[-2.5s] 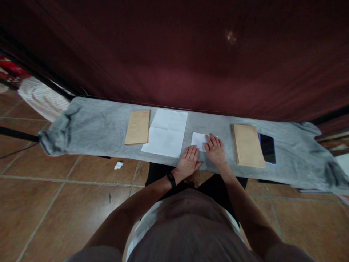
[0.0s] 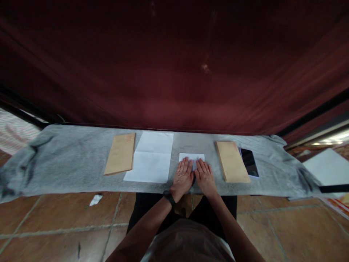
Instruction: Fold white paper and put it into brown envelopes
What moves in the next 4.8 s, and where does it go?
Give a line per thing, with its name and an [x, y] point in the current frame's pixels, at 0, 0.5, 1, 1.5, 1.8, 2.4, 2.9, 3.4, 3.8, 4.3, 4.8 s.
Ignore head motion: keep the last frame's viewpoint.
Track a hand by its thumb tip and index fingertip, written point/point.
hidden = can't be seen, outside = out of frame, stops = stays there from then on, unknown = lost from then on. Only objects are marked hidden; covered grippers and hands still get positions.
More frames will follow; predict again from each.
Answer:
left hand: [191, 173]/[192, 161] [196, 166]/[196, 157] [190, 166]/[186, 155] [194, 180]/[194, 169] [197, 184]/[194, 169] [198, 184]/[194, 168] [197, 184]/[195, 169] [197, 184]/[195, 169] [192, 183]/[187, 167] [198, 169]/[194, 158] unknown
right hand: [198, 173]/[196, 163] [198, 173]/[197, 164] [197, 173]/[197, 163] [197, 172]/[197, 163] [191, 167]/[187, 162] [196, 165]/[194, 156] [203, 167]/[204, 157] [200, 182]/[199, 170] [201, 184]/[199, 171] [202, 183]/[199, 171] [202, 179]/[198, 169]

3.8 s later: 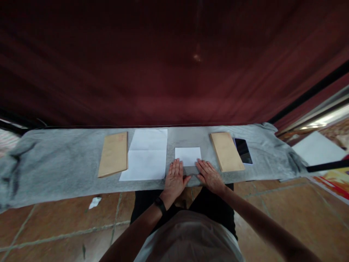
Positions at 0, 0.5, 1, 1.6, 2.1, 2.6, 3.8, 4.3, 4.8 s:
brown envelope: [113, 154] [113, 154] [113, 154] [113, 154] [113, 154] [113, 154] [108, 160] [157, 163] [160, 166]
left hand: [189, 176]/[183, 161] [194, 162]/[189, 152] unknown
right hand: [198, 176]/[195, 164] [198, 176]/[195, 164] [198, 171]/[194, 163] [193, 162]/[193, 153] [190, 164]/[193, 152] [190, 164]/[193, 153] [190, 164]/[193, 153] [184, 164]/[181, 158] [179, 169]/[176, 167]

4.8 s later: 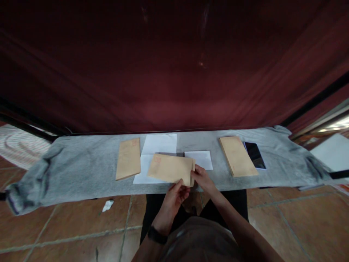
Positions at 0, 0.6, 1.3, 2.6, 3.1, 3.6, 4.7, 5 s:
brown envelope: [171, 170] [179, 176] [187, 178] [202, 198] [189, 189] [181, 181] [164, 171] [164, 171]
left hand: [185, 181]/[185, 185] [185, 189]/[187, 164] [190, 190]/[196, 169] [192, 207]/[205, 190] [186, 199]/[198, 183] [183, 190]/[191, 174] [170, 179]/[170, 159] [170, 178]/[170, 159]
right hand: [190, 172]/[187, 170] [200, 175]/[195, 172] [210, 186]/[202, 189] unknown

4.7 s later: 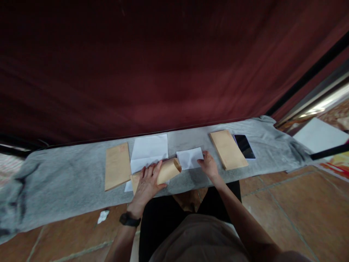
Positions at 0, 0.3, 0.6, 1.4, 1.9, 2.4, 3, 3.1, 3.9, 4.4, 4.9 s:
folded white paper: [190, 159] [190, 159] [189, 159] [190, 164] [191, 167] [190, 165] [197, 167] [200, 167] hidden hidden hidden
brown envelope: [156, 175] [156, 174] [156, 174] [154, 176] [154, 174] [157, 174] [172, 170] [173, 170] [182, 163] [184, 156] [187, 156]
left hand: [164, 181]/[161, 161] [163, 181]/[160, 161] [163, 181]/[160, 162] [163, 182]/[159, 162] [163, 180]/[158, 161] [165, 179]/[164, 160] [178, 181]/[181, 159] [180, 181]/[183, 159] [182, 177]/[184, 158] [188, 167]/[185, 166] [188, 166]/[185, 166]
right hand: [200, 160]/[201, 155] [201, 160]/[202, 157] [200, 161]/[201, 155] [201, 163]/[199, 165] [204, 165]/[200, 166] [201, 163]/[200, 168] [200, 166]/[201, 172] [201, 166]/[202, 172] [198, 167]/[196, 168] [199, 166]/[196, 166] [201, 166]/[198, 168]

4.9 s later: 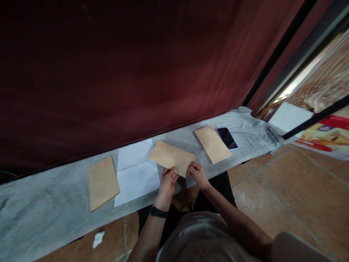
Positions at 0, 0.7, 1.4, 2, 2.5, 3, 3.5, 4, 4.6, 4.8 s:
brown envelope: [172, 158] [175, 154] [176, 155] [178, 154] [177, 151] stops
left hand: [176, 168]/[173, 168] [177, 163]/[175, 162] [178, 164]/[175, 162] [178, 162]/[176, 159] [172, 159]/[171, 154] [184, 154]/[183, 146] [182, 145]/[179, 138] [180, 170]/[179, 161] stops
right hand: [187, 166]/[186, 168] [188, 164]/[190, 167] [187, 164]/[190, 167] [189, 165]/[190, 167] [195, 164]/[191, 159] [191, 167]/[186, 163] [190, 167]/[186, 163] stops

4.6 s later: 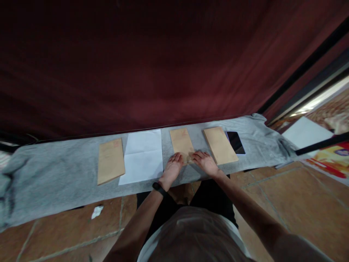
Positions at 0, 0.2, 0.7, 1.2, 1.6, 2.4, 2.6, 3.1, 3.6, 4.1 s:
left hand: [182, 163]/[184, 157] [181, 163]/[184, 157] [180, 165]/[184, 158] [185, 160]/[185, 157] [191, 146]/[190, 139] [189, 161]/[189, 152] [188, 170]/[188, 160] [188, 174]/[187, 164] stops
right hand: [194, 161]/[191, 158] [193, 161]/[190, 158] [193, 161]/[191, 158] [192, 162]/[189, 157] [193, 161]/[189, 157] [193, 160]/[190, 158] [193, 159]/[189, 157] [178, 158]/[172, 154] [175, 141]/[171, 136] [184, 153]/[184, 143]

